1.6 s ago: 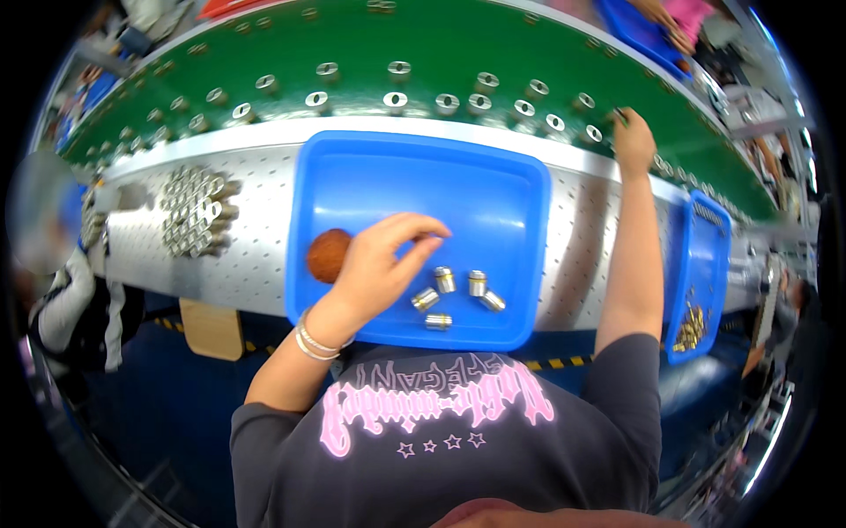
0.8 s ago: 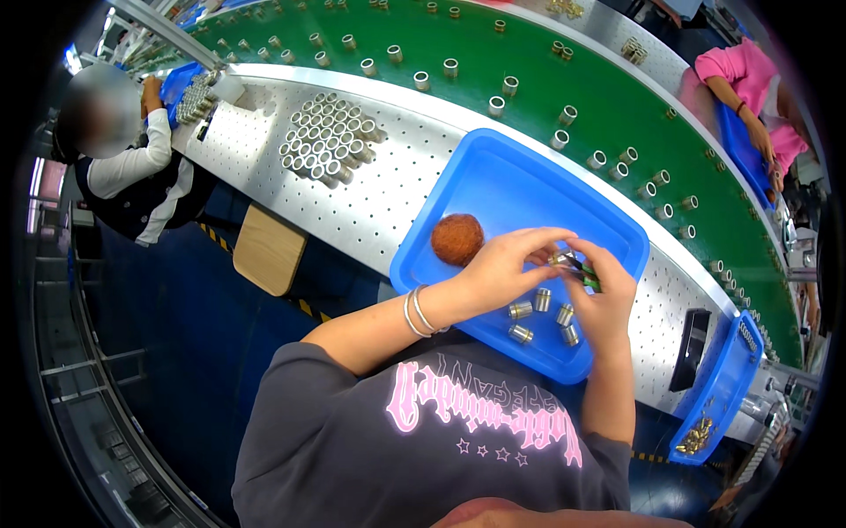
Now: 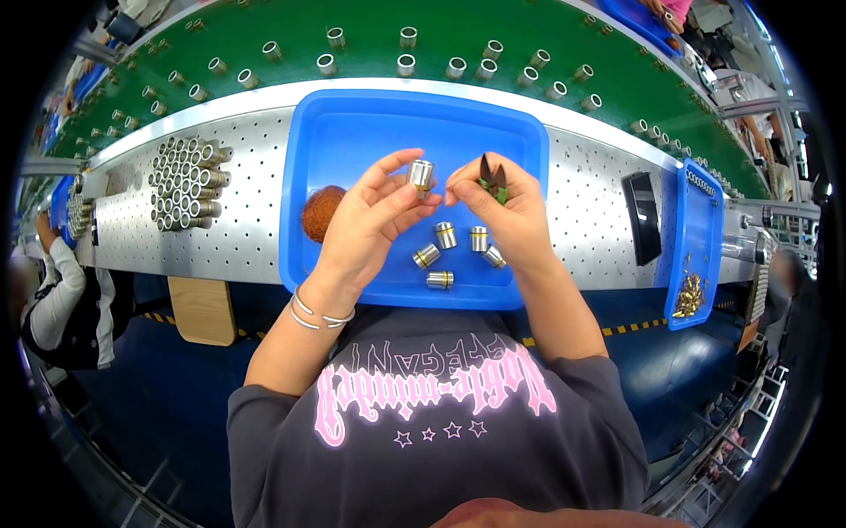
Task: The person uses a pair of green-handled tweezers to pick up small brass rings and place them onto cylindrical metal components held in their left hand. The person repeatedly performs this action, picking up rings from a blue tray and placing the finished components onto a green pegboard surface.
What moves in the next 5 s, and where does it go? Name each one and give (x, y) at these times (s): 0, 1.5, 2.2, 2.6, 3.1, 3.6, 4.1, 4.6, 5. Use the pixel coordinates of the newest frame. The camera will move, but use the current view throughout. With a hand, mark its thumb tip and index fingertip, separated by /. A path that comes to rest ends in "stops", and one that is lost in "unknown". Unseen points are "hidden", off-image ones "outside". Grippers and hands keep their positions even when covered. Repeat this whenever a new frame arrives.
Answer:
green-handled snips: (493, 182) (505, 147) (583, 156) (495, 148) (461, 187) (475, 187) (458, 183) (464, 179) (460, 186)
left hand: (414, 186)/(418, 155) (428, 201)/(427, 161) (423, 198)/(424, 160) (412, 184)/(407, 150) (416, 186)/(406, 150) (417, 185)/(412, 148) (409, 180)/(411, 148) (413, 183)/(416, 150) (424, 192)/(428, 155)
right hand: (457, 187)/(455, 185) (470, 155)/(470, 159) (543, 152)/(531, 153) (480, 163)/(474, 136) (447, 191)/(450, 177) (450, 189)/(454, 174) (449, 191)/(447, 178) (448, 183)/(450, 166) (449, 192)/(453, 168)

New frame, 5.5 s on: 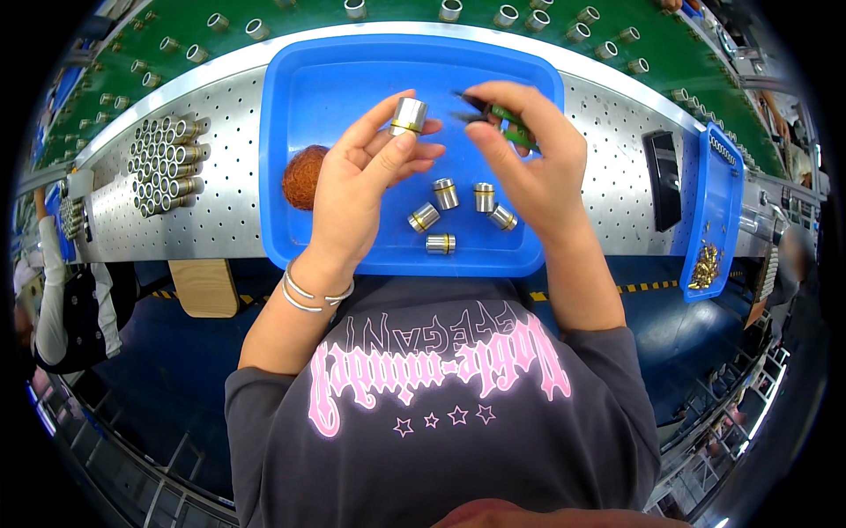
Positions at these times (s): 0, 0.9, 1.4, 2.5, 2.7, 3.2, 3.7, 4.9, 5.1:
green-handled snips: (497, 120) (477, 139) (490, 128) (615, 40) (530, 83) (489, 132) (511, 142) (535, 112) (507, 131)
metal cylinder with brass ring: (408, 117) (417, 118) (408, 118) outside stops
metal cylinder with brass ring: (629, 36) (629, 36) (629, 36) (587, 25) (497, 71) (439, 104) (411, 99) (466, 131) (482, 156)
left hand: (412, 136)/(412, 97) (423, 141)/(411, 90) (417, 132)/(409, 105) (418, 62)/(424, 44) (463, 114)/(469, 66) (425, 140)/(421, 92) (400, 122)/(405, 88) (433, 151)/(437, 111) (447, 168)/(447, 110)
right hand: (464, 133)/(471, 102) (450, 141)/(452, 125) (465, 132)/(475, 113) (593, 34)/(593, 32) (502, 86)/(498, 79) (459, 139)/(457, 125) (469, 148)/(474, 142) (495, 125)/(495, 117) (476, 151)/(467, 127)

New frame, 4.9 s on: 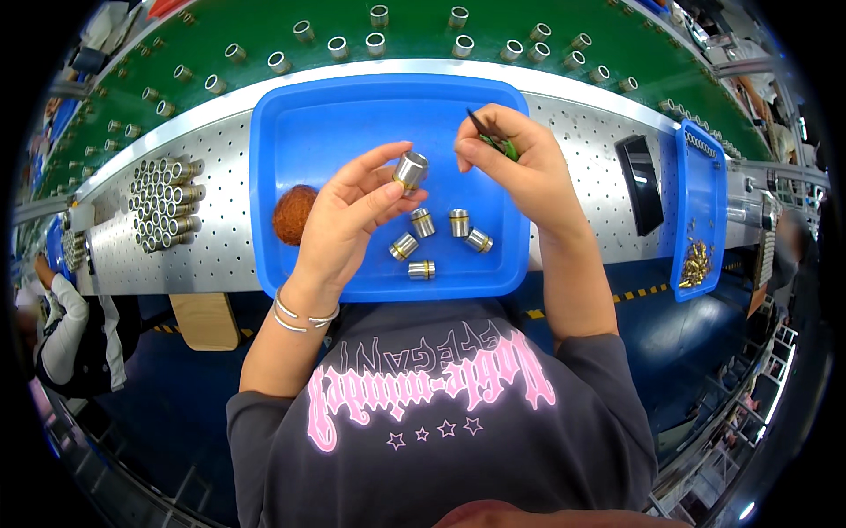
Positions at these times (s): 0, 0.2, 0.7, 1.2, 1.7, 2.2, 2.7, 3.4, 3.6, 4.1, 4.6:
green-handled snips: (493, 139) (470, 159) (476, 142) (485, 93) (567, 129) (557, 83) (441, 168) (448, 164) (430, 165) (446, 158) (443, 162)
metal cylinder with brass ring: (411, 170) (423, 190) (402, 165) (424, 180) (398, 159) (392, 161) (375, 157) (382, 159) stops
left hand: (403, 185)/(407, 146) (416, 199)/(414, 145) (397, 179)/(400, 140) (419, 195)/(419, 145) (401, 176)/(399, 131) (393, 174)/(390, 135) (379, 169)/(372, 131) (381, 169)/(379, 131) (378, 167)/(378, 131) (379, 163)/(388, 135) (396, 176)/(392, 133)
right hand: (457, 155)/(457, 148) (442, 180)/(433, 159) (444, 157)/(446, 159) (447, 102)/(442, 108) (516, 129)/(501, 125) (498, 86)/(478, 70) (420, 174)/(422, 155) (419, 175)/(424, 157) (408, 181)/(415, 162) (427, 165)/(427, 149) (423, 163)/(422, 151)

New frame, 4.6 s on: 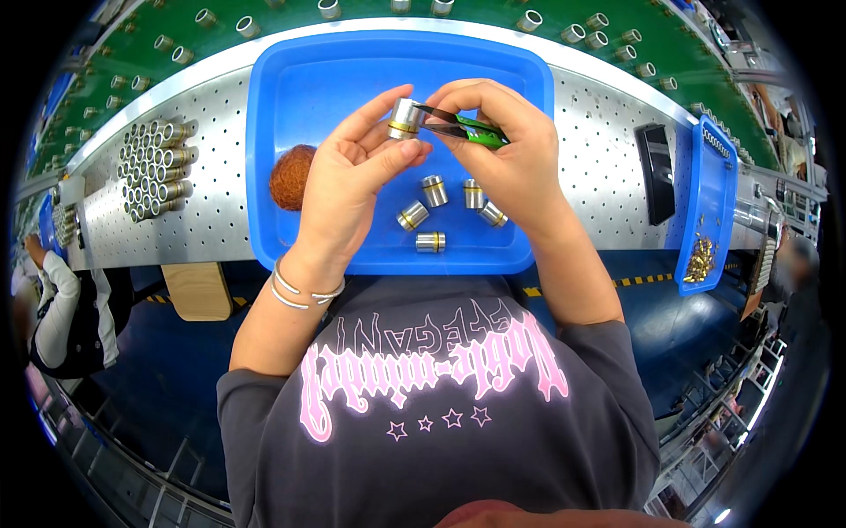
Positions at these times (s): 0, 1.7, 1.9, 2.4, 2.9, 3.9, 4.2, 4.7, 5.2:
green-handled snips: (465, 127) (484, 124) (512, 95) (650, 45) (622, 33) (500, 140) (519, 139) (503, 131) (527, 121)
metal cylinder with brass ring: (406, 119) (414, 113) (368, 55) (322, 4) outside stops
metal cylinder with brass ring: (632, 36) (632, 36) (632, 36) (644, 43) (591, 20) (434, 126) (414, 118) (481, 174) (474, 138)
left hand: (413, 138)/(409, 92) (419, 137)/(405, 100) (370, 70)/(371, 71) (310, 12)/(311, 5) (415, 65)/(422, 48) (411, 136)/(419, 99) (394, 123)/(403, 95) (450, 173)/(444, 105) (433, 149)/(436, 103)
right hand: (443, 127)/(443, 113) (453, 130)/(458, 108) (475, 103)/(488, 81) (648, 40)/(650, 39) (599, 26)/(597, 23) (463, 146)/(462, 145) (480, 143)/(479, 143) (473, 152)/(457, 132) (491, 131)/(486, 133)

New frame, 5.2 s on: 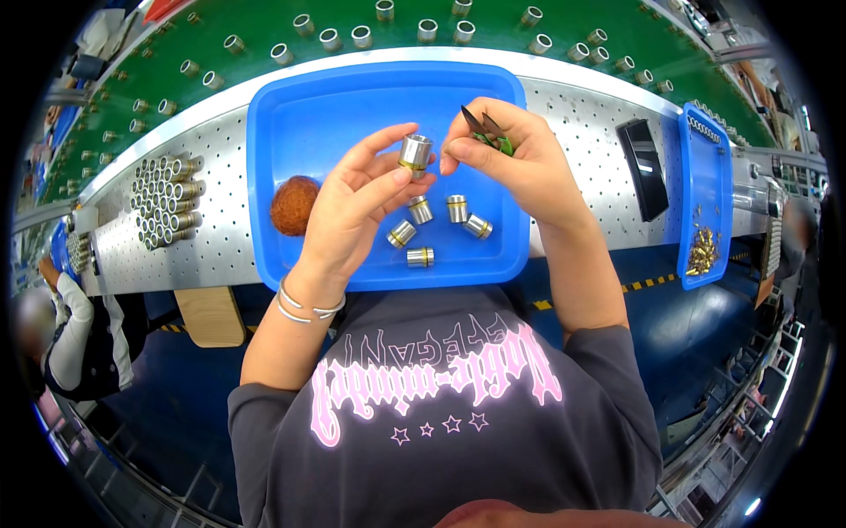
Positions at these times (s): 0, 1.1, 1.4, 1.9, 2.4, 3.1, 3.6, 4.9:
green-handled snips: (488, 133) (583, 105) (482, 136) (451, 162) (447, 156) (448, 151) (446, 162) (464, 153)
metal cylinder with brass ring: (415, 154) (400, 164) (377, 145) (387, 146) (387, 145) (389, 143) (391, 153) (380, 141)
left hand: (408, 169)/(411, 127) (408, 178)/(410, 135) (389, 159)/(387, 120) (399, 167)/(388, 123) (395, 161)/(391, 123) (397, 158)/(397, 124) (405, 169)/(408, 129) (403, 161)/(391, 128)
right hand: (455, 147)/(452, 149) (531, 104)/(503, 97) (458, 145)/(448, 106) (431, 169)/(433, 153) (425, 171)/(429, 156) (439, 158)/(438, 139) stops

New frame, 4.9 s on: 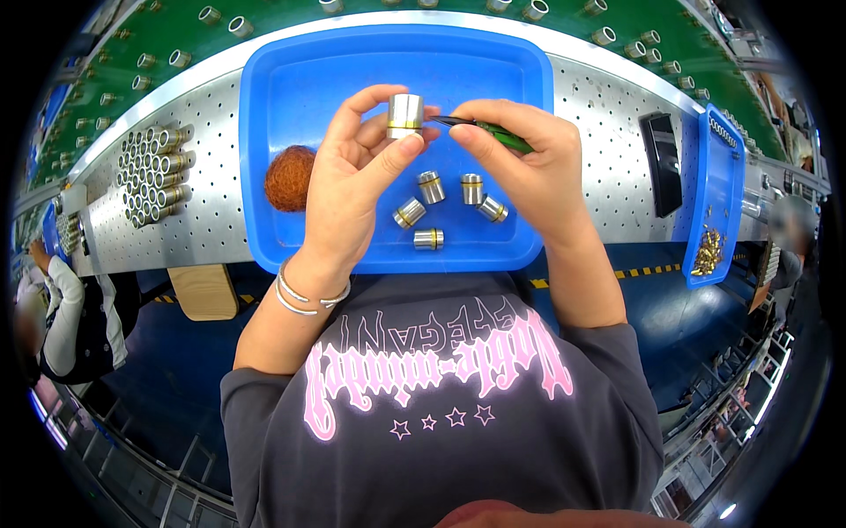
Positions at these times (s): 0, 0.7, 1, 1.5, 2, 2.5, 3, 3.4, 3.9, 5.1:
green-handled snips: (489, 132) (671, 42) (660, 42) (569, 60) (458, 135) (493, 133) (509, 113) (532, 100) (567, 67) (665, 71)
metal cylinder with brass ring: (404, 115) outside outside stops
metal cylinder with brass ring: (649, 37) (649, 37) (681, 35) (520, 55) (445, 82) (395, 106) (438, 136) (430, 130) (427, 128) (417, 119)
left hand: (420, 136)/(406, 97) (288, 12)/(285, 6) (305, 17)/(302, 17) (446, 85)/(453, 53) (433, 146)/(433, 89) (389, 117)/(393, 81) (434, 155)/(424, 86) (431, 154)/(428, 98) (428, 148)/(425, 99) (409, 135)/(412, 93)
right hand: (457, 136)/(461, 114) (659, 37)/(662, 35) (657, 39)/(660, 37) (535, 64)/(532, 57) (438, 140)/(430, 117) (451, 147)/(454, 144) (466, 129)/(458, 100) (490, 111)/(485, 114) (546, 63)/(527, 72) (664, 53)/(646, 50)

